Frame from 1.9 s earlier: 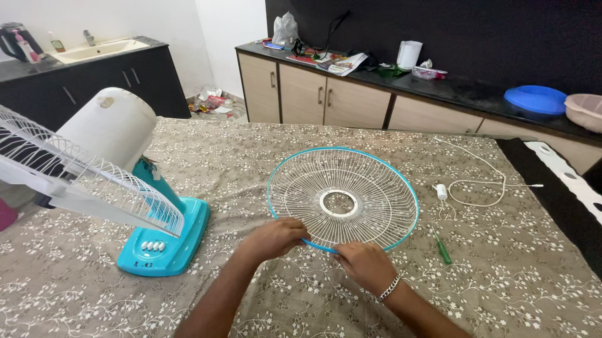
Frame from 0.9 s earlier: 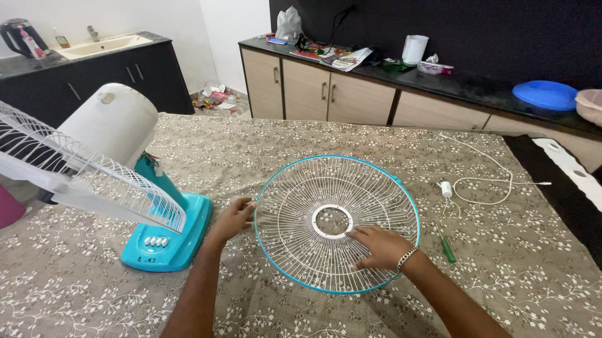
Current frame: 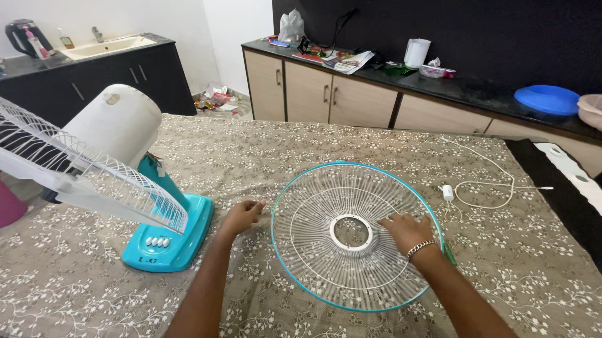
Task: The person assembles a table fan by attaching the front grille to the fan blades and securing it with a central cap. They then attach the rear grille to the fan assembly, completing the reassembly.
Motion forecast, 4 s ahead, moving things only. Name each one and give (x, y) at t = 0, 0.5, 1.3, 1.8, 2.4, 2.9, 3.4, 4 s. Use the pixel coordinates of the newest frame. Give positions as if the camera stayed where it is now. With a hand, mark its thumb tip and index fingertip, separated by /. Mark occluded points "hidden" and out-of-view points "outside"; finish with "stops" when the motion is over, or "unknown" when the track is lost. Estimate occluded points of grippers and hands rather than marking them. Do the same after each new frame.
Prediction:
round wire fan grille with turquoise rim: (354, 234) (362, 230) (362, 230) (360, 230) (351, 227) (351, 228) (353, 220) (480, 165)
left hand: (265, 201)/(262, 208) (278, 212)/(281, 200) (283, 218)/(282, 209) (283, 218)/(287, 209) (266, 198)/(269, 199) (264, 204)/(266, 201) (264, 208)/(263, 203) (274, 202)/(271, 201)
right hand: (393, 233)/(379, 221) (363, 271)/(359, 243) (341, 279)/(318, 233) (336, 278)/(317, 232) (351, 238)/(365, 203) (359, 305)/(347, 267) (365, 288)/(364, 278) (470, 224)/(473, 213)

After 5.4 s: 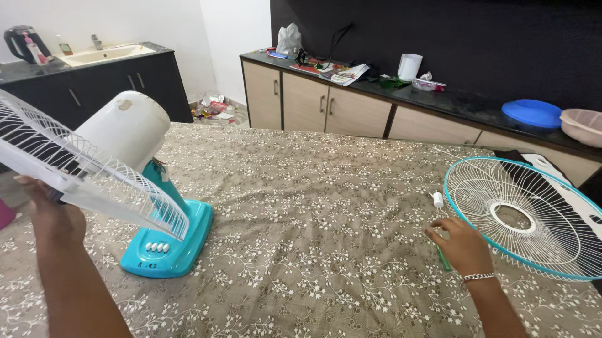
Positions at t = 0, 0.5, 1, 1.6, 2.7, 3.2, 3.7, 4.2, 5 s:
turquoise and white table fan: (116, 177) (117, 175) (146, 165) (242, 155) (333, 196) stops
left hand: (22, 189)/(44, 169) (26, 173)/(37, 164) (85, 139)/(87, 142) (237, 127)/(237, 135) (352, 164)/(353, 167) (312, 172)/(307, 161) (265, 201)/(270, 196) (261, 198)/(267, 192) (282, 201)/(271, 194)
right hand: (424, 232)/(434, 228) (396, 240)/(401, 240) (344, 225)/(353, 191) (380, 200)/(395, 153) (424, 228)/(407, 219) (419, 230)/(406, 222) (417, 230)/(403, 224) (418, 238)/(406, 235) (490, 248)/(498, 248)

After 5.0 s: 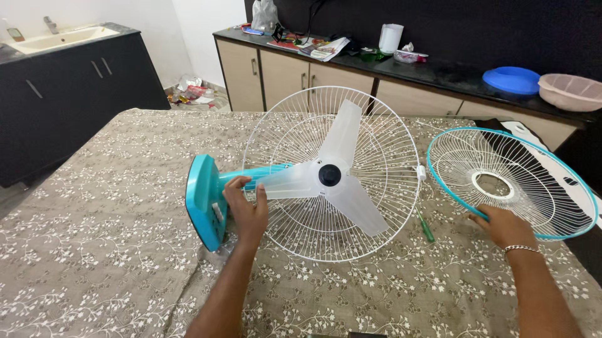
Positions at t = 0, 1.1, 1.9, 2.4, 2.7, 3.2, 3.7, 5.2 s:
round wire fan grille with turquoise rim: (499, 184) (594, 127) (373, 157) (342, 161) (336, 162) (341, 163) (332, 170) (331, 160)
left hand: (260, 186)/(248, 180) (309, 166)/(294, 140) (266, 130)/(268, 115) (248, 154)/(247, 151) (241, 176)/(247, 183) (270, 204)/(241, 190) (280, 211)/(233, 190) (273, 203)/(236, 181)
right hand: (469, 217)/(477, 217) outside/(591, 112) (493, 87)/(489, 111) (467, 89)/(444, 89) (431, 176)/(434, 161) (414, 167)/(439, 148) (396, 179)/(425, 155) (403, 186)/(425, 170)

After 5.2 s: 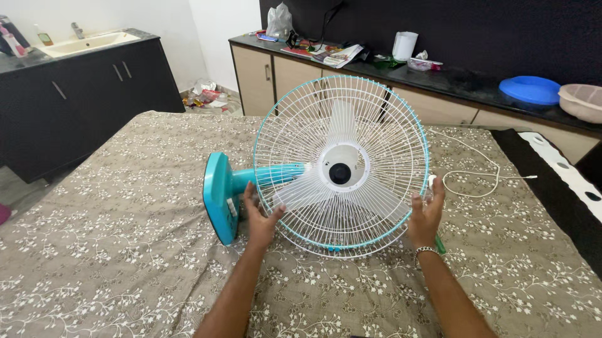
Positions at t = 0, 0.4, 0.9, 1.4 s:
left hand: (284, 205)/(248, 182) (226, 201)/(251, 186) (248, 204)/(270, 184) (251, 203)/(273, 185)
right hand: (416, 193)/(438, 177) (459, 209)/(421, 184) (444, 217)/(406, 190) (442, 216)/(405, 189)

